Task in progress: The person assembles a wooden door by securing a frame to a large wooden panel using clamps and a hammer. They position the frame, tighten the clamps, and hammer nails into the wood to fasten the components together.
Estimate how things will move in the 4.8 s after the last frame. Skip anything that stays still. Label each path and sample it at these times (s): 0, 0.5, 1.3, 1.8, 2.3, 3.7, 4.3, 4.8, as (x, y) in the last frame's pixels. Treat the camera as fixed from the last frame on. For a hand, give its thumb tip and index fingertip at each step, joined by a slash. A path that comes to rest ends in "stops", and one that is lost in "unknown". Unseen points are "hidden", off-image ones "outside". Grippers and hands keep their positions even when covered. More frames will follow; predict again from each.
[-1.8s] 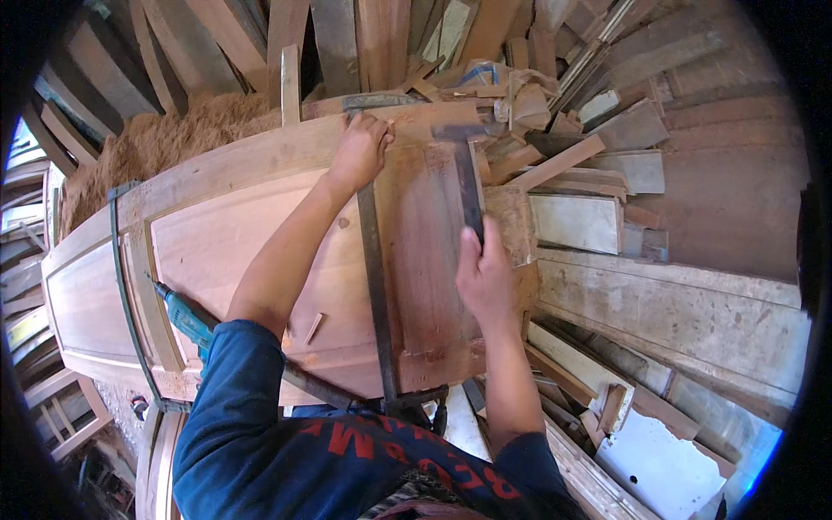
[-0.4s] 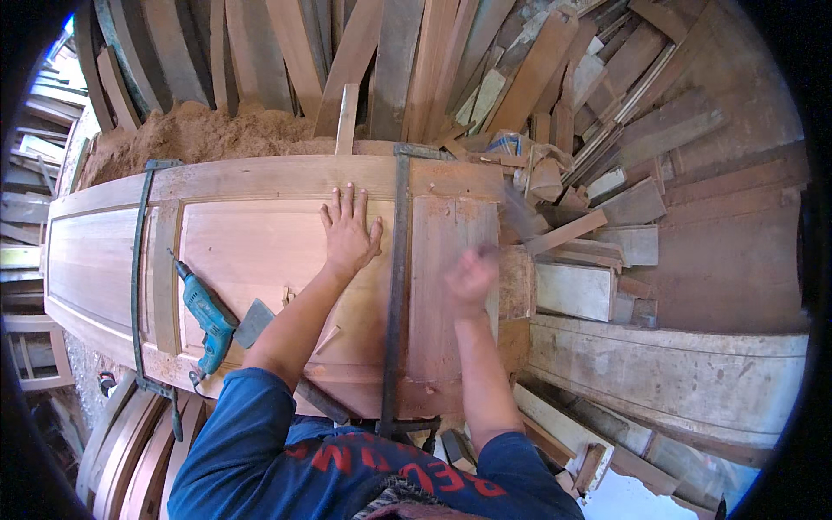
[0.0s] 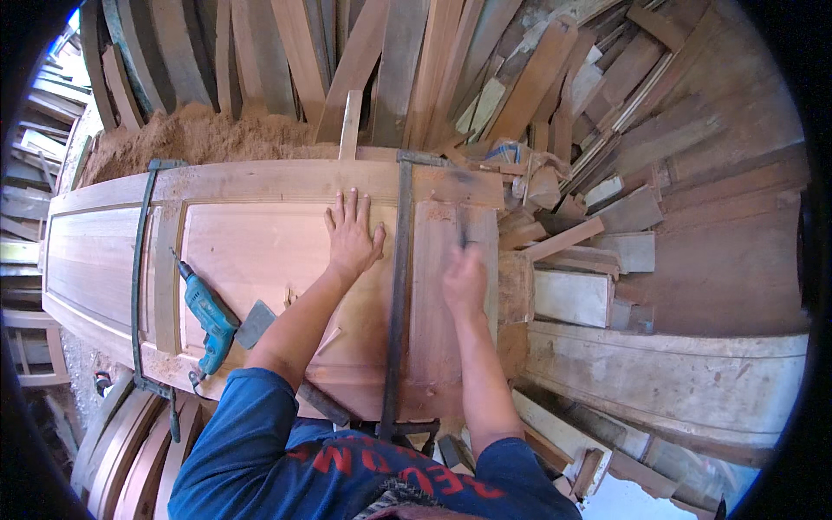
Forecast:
hammer with dark handle: (462, 218) (451, 207) (470, 259) (486, 283) (493, 298) (485, 302) (500, 309) (508, 302)
small wooden peg: hidden hidden (281, 302) (285, 294) (372, 237) (308, 271) stops
small wooden peg: hidden hidden hidden hidden hidden (295, 297) (457, 177) (469, 175)
left hand: (379, 225)/(364, 195) (373, 223)/(357, 194) (282, 300)/(270, 306) (276, 282)/(285, 284) (362, 232)/(371, 213) (295, 293)/(297, 300) (460, 183)/(457, 183) (465, 187)/(463, 180)
right hand: (451, 246)/(461, 249) (446, 240)/(458, 242) (468, 274)/(471, 281) (480, 306)/(476, 317) (489, 317)/(485, 329) (480, 325)/(479, 336) (494, 335)/(494, 343) (500, 328)/(500, 335)

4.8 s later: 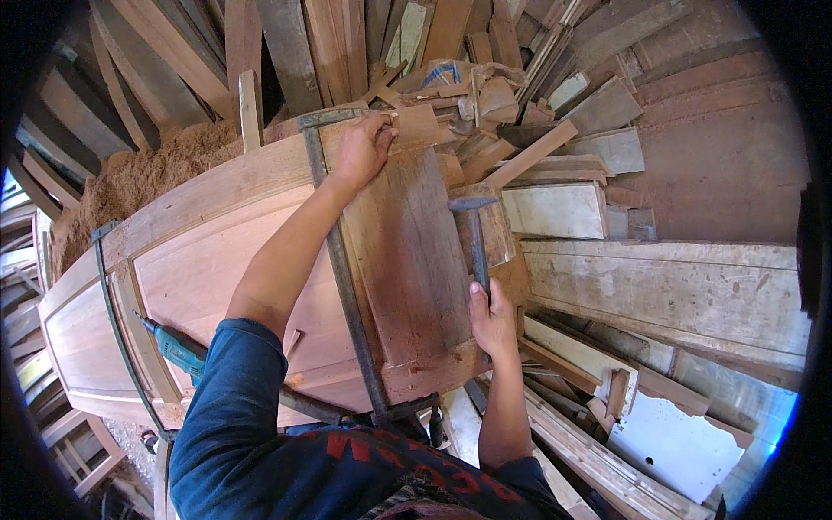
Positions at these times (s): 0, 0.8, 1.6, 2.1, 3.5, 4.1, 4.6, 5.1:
hammer with dark handle: (478, 252) (549, 217) (606, 184) (441, 176) (413, 326) (244, 387) (173, 429) (139, 452)
small wooden peg: (249, 283) (249, 283) (249, 283) (249, 283) (174, 416) (175, 404) stops
small wooden peg: (389, 118) (393, 141) (393, 141) (393, 141) hidden hidden hidden hidden
left hand: (393, 131)/(390, 124) (354, 224)/(321, 193) (355, 233)/(320, 203) (361, 228)/(325, 196) (183, 410)/(182, 406) (177, 401)/(175, 397) (181, 403)/(175, 401) (213, 407)/(220, 402)
right hand: (475, 286)/(478, 292) (466, 206)/(479, 192) (500, 202)/(499, 185) (438, 199)/(451, 200) (421, 351)/(427, 358) (264, 405)/(275, 404) (196, 445)/(191, 436) (170, 474)/(172, 456)

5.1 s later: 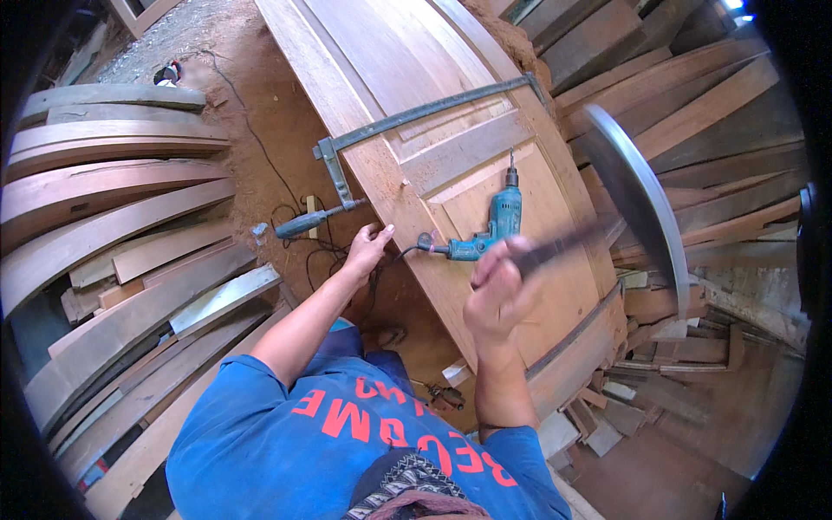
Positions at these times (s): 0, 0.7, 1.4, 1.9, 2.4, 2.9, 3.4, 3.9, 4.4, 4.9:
hammer with dark handle: (566, 243) (467, 203) (451, 235) (556, 319) (572, 309) (573, 268) (543, 303) (576, 262) (583, 154) (607, 128)
small wooden peg: (531, 322) (531, 322) (531, 322) (526, 323) (549, 304) (556, 223) (560, 221) (538, 108) (536, 116) (540, 117)
left hand: (389, 227)/(383, 228) (394, 222)/(390, 221) (386, 218)/(384, 224) (378, 288)/(369, 281) (495, 291)/(491, 283) (545, 230)/(547, 222) (554, 224)/(548, 222) (531, 115)/(533, 113) (529, 119)/(534, 116) (448, 118)/(446, 93)
right hand: (474, 249)/(477, 245) (458, 254)/(468, 246) (452, 267)/(461, 269) (531, 318)/(534, 330) (554, 306)/(555, 309) (552, 273)/(555, 275) (524, 305)/(530, 311) (559, 267)/(565, 273) (582, 167)/(585, 170) (600, 150)/(597, 154)

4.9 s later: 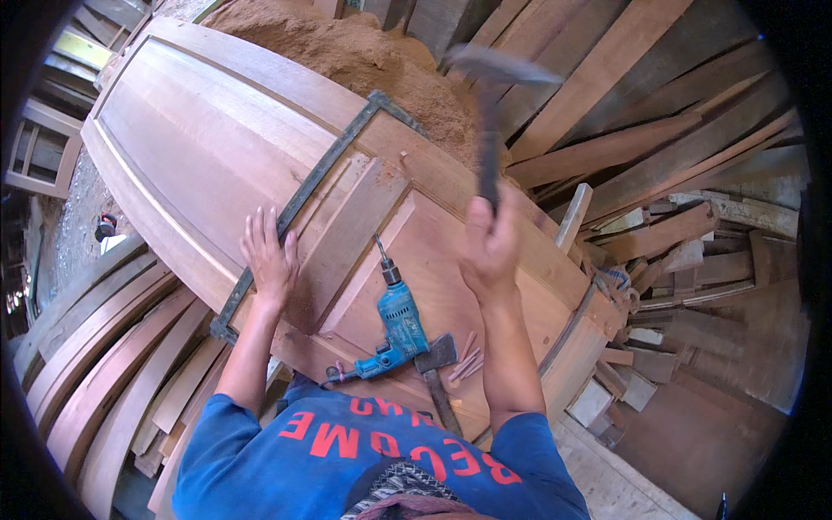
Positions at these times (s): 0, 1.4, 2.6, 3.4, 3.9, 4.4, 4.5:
hammer with dark handle: (489, 149) (518, 231) (442, 189) (465, 252) stops
left hand: (295, 235)/(278, 209) (304, 255)/(278, 225) (301, 257)/(276, 226) (281, 282)/(261, 256) (413, 467)/(426, 461) (446, 452)/(452, 452) (447, 449)/(449, 449)
right hand: (477, 212)/(480, 207) (452, 219)/(461, 214) (430, 215)/(441, 219) (534, 417)/(547, 412) (455, 460)/(453, 456) (442, 455)/(442, 455) (441, 454)/(442, 453)

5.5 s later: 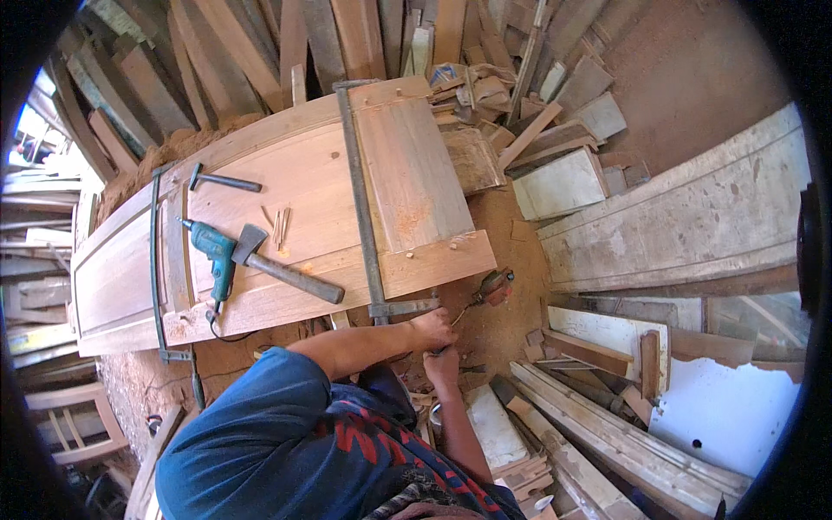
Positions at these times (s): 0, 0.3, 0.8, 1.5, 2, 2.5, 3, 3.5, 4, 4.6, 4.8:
bunch of wooden pegs: (279, 227) (279, 227) (279, 227) (279, 227) (279, 227) (279, 227) (285, 211) (305, 219) (354, 358) (366, 326) (377, 309)
left hand: (441, 340)/(439, 337) (447, 336)/(449, 332) (435, 347)/(445, 332) (406, 319)/(402, 318) (396, 292)/(401, 301) (290, 225)/(270, 213) (297, 221)/(291, 212) (313, 229)/(313, 221) (366, 377)/(374, 336) (389, 329)/(384, 338) (396, 315)/(393, 318)
right hand: (425, 348)/(434, 345) (431, 353)/(431, 350) (435, 343)/(437, 345) (436, 339)/(437, 336) (432, 338)/(436, 336) (432, 335)/(434, 331) (433, 336)/(437, 333) (438, 335)/(438, 330) (435, 332)/(437, 328) (446, 329)/(450, 327) (445, 327)/(459, 322)

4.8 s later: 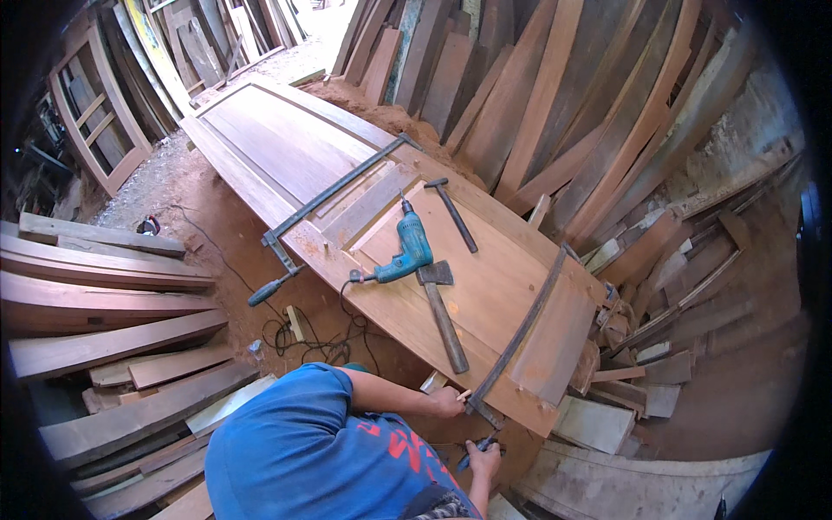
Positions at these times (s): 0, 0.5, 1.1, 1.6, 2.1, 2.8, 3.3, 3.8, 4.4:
dark steel bar clamp: (526, 325) (532, 329) (534, 324) (545, 329) (545, 325) (545, 332) (533, 329) (546, 334) (529, 323)
bunch of wooden pegs: (462, 396) (472, 405) (457, 400) (463, 416) (477, 396) (489, 397) (471, 380) (480, 386) (452, 408)
left hand: (464, 411)/(457, 410) (479, 418)/(467, 421) (466, 411)/(458, 416) (469, 428)/(459, 436) (492, 408)/(475, 413) (502, 406)/(495, 412) (488, 393)/(472, 399) (490, 402)/(478, 406) (465, 411)/(460, 425)
right hand: (472, 445)/(483, 450) (484, 434)/(478, 432) (479, 398)/(491, 401) (493, 398)/(496, 404) (503, 409)/(514, 407) (503, 409)/(516, 403) (485, 394)/(497, 396) (502, 420)/(512, 415) (496, 371)/(500, 388)

